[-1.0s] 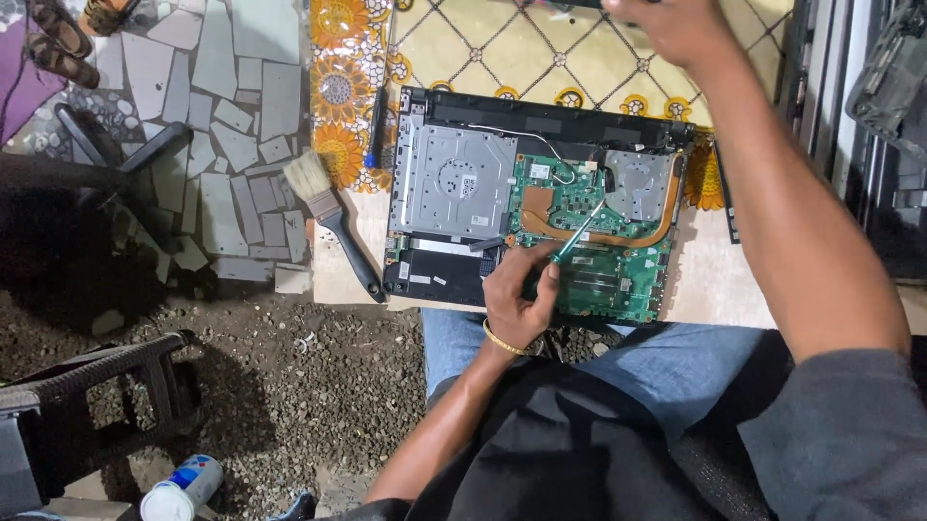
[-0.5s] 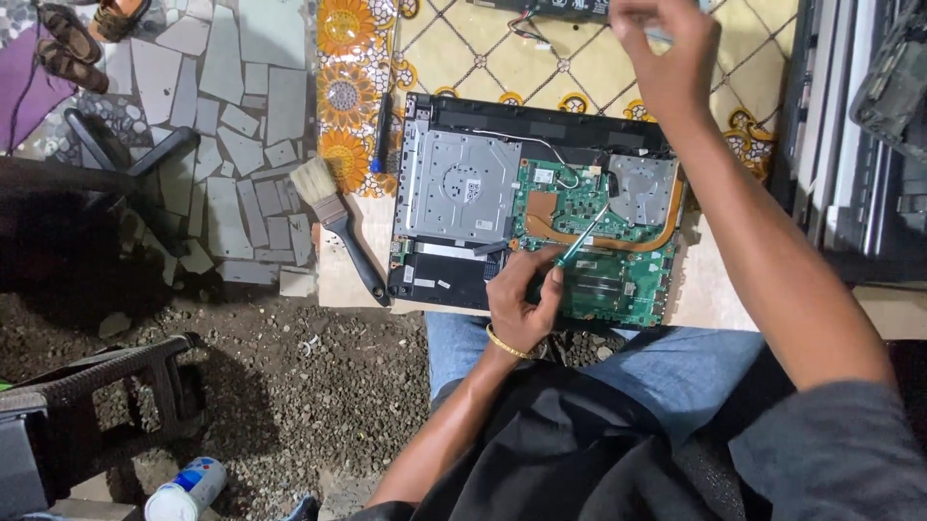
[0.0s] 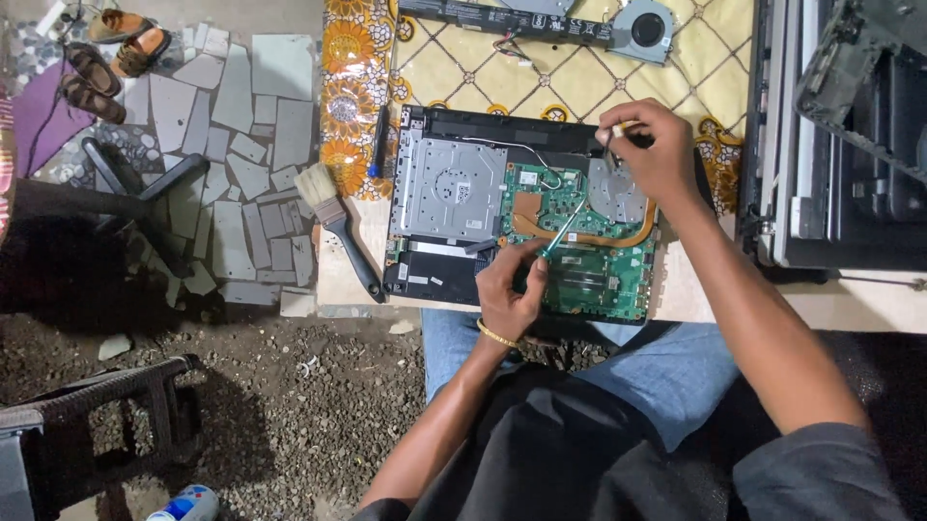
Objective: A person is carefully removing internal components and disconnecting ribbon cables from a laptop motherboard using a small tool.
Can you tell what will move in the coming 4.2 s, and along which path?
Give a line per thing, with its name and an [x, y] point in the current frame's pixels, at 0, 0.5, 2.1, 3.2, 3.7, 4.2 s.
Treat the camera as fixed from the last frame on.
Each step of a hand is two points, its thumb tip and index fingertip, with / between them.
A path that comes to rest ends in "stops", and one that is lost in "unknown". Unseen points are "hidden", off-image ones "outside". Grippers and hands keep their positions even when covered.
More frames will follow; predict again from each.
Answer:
green-handled screwdriver: [559, 236] [558, 240] [560, 231] [435, 247] [448, 246] [446, 246]
black cable with white connector: [611, 143] [645, 119] [594, 122] stops
left hand: [540, 260]/[549, 244] [540, 264]/[546, 246] [543, 255]/[545, 240] [438, 279]/[431, 257] stops
right hand: [595, 136]/[600, 125] [647, 105]/[651, 99] outside [240, 455]/[333, 507] [528, 376]/[533, 397] [590, 319]/[572, 328]

